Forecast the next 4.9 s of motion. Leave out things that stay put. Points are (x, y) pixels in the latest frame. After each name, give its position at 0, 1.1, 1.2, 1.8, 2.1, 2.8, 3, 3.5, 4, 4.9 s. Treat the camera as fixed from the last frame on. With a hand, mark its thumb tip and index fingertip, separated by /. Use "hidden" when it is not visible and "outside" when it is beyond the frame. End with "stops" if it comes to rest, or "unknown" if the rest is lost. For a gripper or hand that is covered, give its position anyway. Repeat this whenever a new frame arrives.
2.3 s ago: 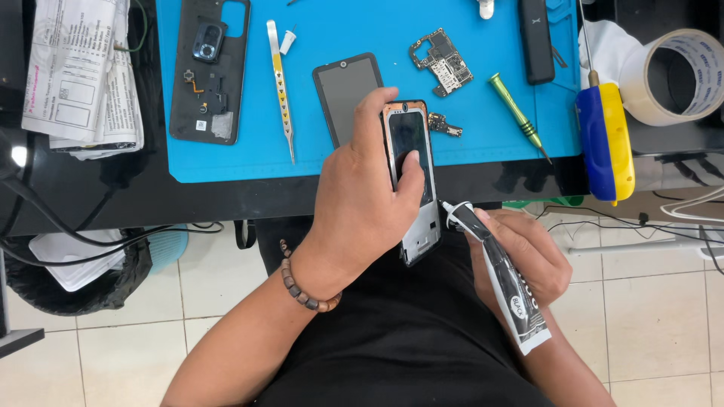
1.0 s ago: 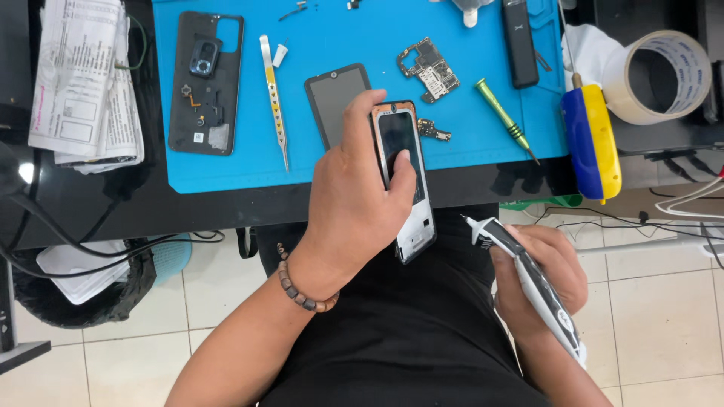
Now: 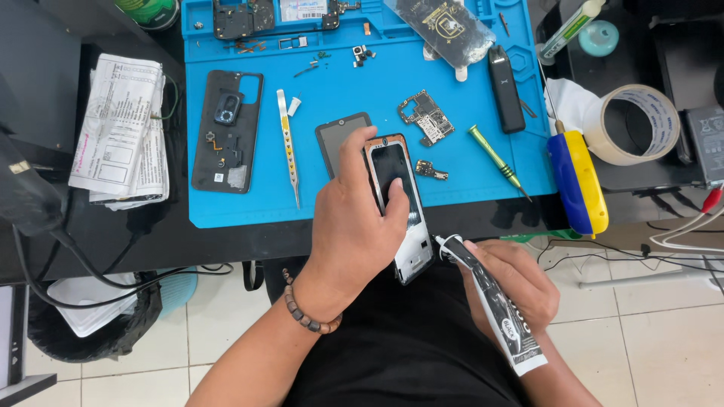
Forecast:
silver and black phone frame with copper end: (399, 208) (399, 207) (398, 208) (399, 207) (399, 208) (401, 209) (400, 209) (401, 210) (394, 201) (362, 204)
black and white glue tube: (496, 305) (499, 303) (499, 304) (500, 304) (499, 305) (495, 320) (493, 323) (486, 336) (544, 330) (593, 295)
left hand: (402, 184)/(378, 133) (400, 184)/(378, 134) (400, 183)/(378, 135) (400, 184)/(378, 134) (402, 184)/(379, 135) (401, 185)/(378, 134) (403, 184)/(380, 135) (404, 185)/(381, 136) (393, 178)/(369, 129) (347, 227)/(325, 182)
right hand: (461, 256)/(468, 248) (460, 258)/(467, 252) (461, 258)/(466, 252) (460, 257)/(468, 250) (460, 260)/(468, 254) (462, 270)/(470, 260) (468, 272)/(470, 261) (471, 291)/(469, 275) (506, 283)/(515, 285) (540, 263)/(541, 249)

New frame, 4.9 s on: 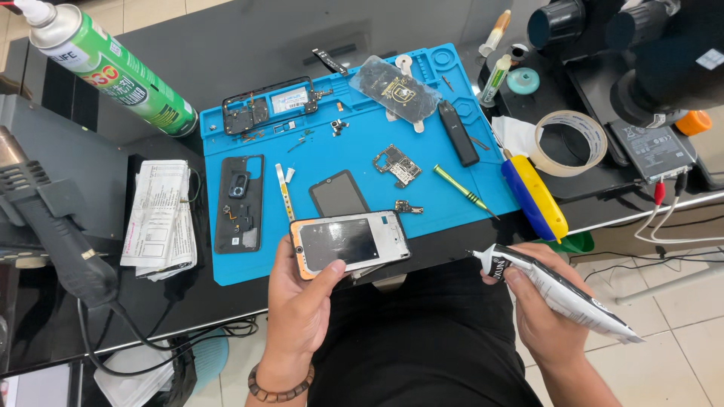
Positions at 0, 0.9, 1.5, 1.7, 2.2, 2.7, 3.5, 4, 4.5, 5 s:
silver and black phone frame with copper end: (350, 243) (344, 249) (361, 239) (360, 237) (358, 237) (361, 237) (368, 237) stops
black and white glue tube: (554, 289) (488, 200) (496, 223) (481, 240) (464, 217) (461, 217) (462, 227) (462, 234) (475, 232) (469, 230)
left hand: (339, 263)/(318, 230) (348, 278)/(308, 240) (368, 269)/(335, 210) (367, 268)/(329, 206) (370, 274)/(327, 209) (378, 271)/(331, 206) (391, 263)/(341, 205) (395, 259)/(344, 206) stops
right hand: (506, 269)/(503, 257) (446, 195)/(442, 182) (455, 212)/(452, 192) (440, 224)/(443, 209) (428, 207)/(432, 207) (426, 205)/(431, 207) (430, 212)/(436, 215) (431, 219)/(439, 221) (441, 218)/(444, 225) (433, 217)/(441, 221)

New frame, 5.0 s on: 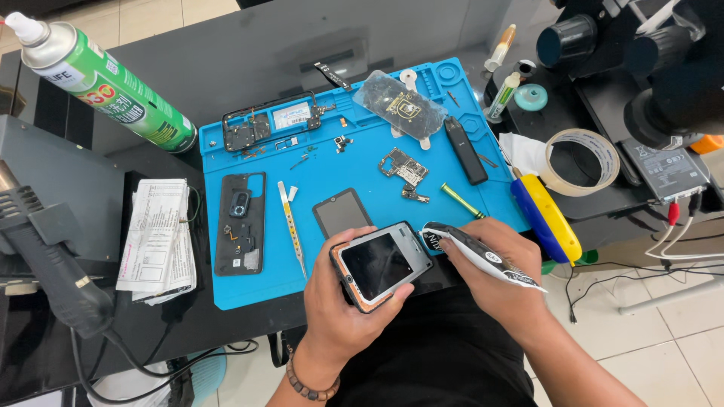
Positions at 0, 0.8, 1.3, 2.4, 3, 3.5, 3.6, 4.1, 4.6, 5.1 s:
silver and black phone frame with copper end: (381, 263) (382, 264) (383, 266) (387, 271) (397, 279) (394, 287) (387, 285) (394, 286) (401, 294) (394, 287)
black and white glue tube: (481, 254) (483, 267) (488, 277) (492, 295) (496, 298) (561, 273) (565, 272) (570, 286) (575, 285) (530, 283)
left hand: (409, 286)/(357, 235) (410, 285)/(358, 233) (411, 286)/(359, 235) (415, 294)/(365, 241) (425, 303)/(374, 247) (422, 324)/(361, 266) (412, 325)/(346, 269) (353, 291)/(350, 257) (396, 308)/(391, 282) (395, 303)/(380, 266)
right hand: (443, 241)/(452, 245) (447, 251)/(458, 252) (453, 259)/(462, 261) (460, 275)/(467, 272) (464, 281)/(474, 283) (513, 266)/(516, 246) (518, 263)/(528, 238) (523, 274)/(511, 247) (521, 276)/(515, 243) (482, 264)/(487, 240)

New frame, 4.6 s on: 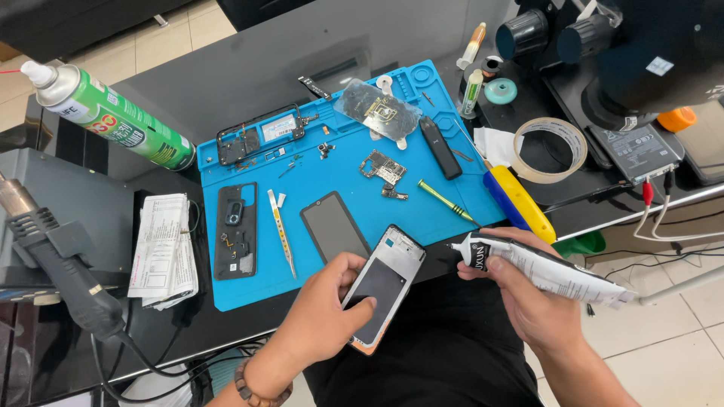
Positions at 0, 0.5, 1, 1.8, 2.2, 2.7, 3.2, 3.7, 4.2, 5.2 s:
black and white glue tube: (541, 268) (496, 268) (470, 250) (458, 237) (452, 234) (444, 245) (447, 258) (458, 257) (454, 254) (454, 275)
left hand: (375, 301)/(373, 277) (376, 296)/(362, 263) (385, 280)/(363, 250) (387, 273)/(354, 218) (387, 271)/(356, 222) (385, 272)/(359, 225) stops
right hand: (490, 262)/(484, 232) (451, 253)/(453, 230) (433, 239)/(433, 226) (419, 228)/(428, 227) (415, 227)/(423, 228) (413, 231)/(422, 236) (412, 240)/(424, 241) (426, 242)/(433, 247) (422, 239)/(430, 242) (420, 256)/(429, 258)

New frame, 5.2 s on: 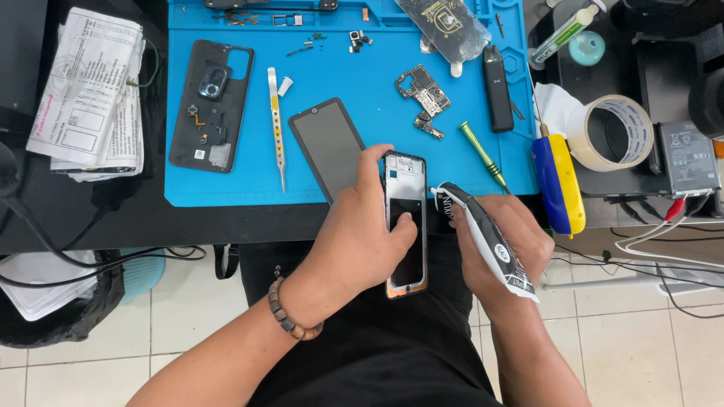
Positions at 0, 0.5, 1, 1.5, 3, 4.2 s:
silver and black phone frame with copper end: (405, 224) (406, 225) (405, 224) (404, 224) (405, 223) (406, 178)
black and white glue tube: (488, 240) (488, 254) (487, 269) (486, 286) (483, 346) (602, 296)
left hand: (408, 214)/(392, 151) (406, 215)/(391, 150) (406, 216)/(391, 151) (406, 216)/(390, 151) (408, 212)/(393, 149) (405, 174)/(386, 99)
right hand: (453, 207)/(462, 213) (454, 220)/(462, 227) (455, 235)/(462, 239) (461, 246)/(463, 254) (458, 299)/(459, 303) (540, 272)/(550, 256)

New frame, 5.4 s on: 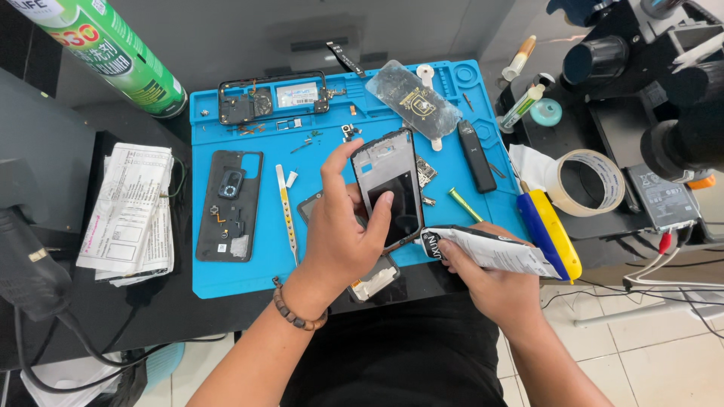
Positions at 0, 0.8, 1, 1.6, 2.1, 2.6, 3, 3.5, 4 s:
silver and black phone frame with copper end: (388, 189) (388, 193) (387, 194) (387, 193) (386, 193) (387, 193) (376, 188) (381, 205) (229, 206)
black and white glue tube: (489, 251) (491, 251) (493, 251) (493, 252) (493, 253) (497, 254) (574, 280) (576, 298) (604, 302)
left hand: (387, 198)/(359, 143) (384, 200)/(359, 146) (384, 201)/(359, 147) (385, 202)/(360, 147) (383, 201)/(358, 148) (386, 202)/(357, 146) (364, 192)/(318, 147) (359, 201)/(319, 159) (200, 200)/(137, 144)
right hand: (439, 242)/(444, 251) (445, 240)/(449, 257) (447, 238)/(449, 258) (450, 236)/(455, 254) (448, 235)/(457, 250) (455, 235)/(460, 248) (531, 268)/(524, 257) (554, 297)/(544, 290) (570, 295)/(587, 281)

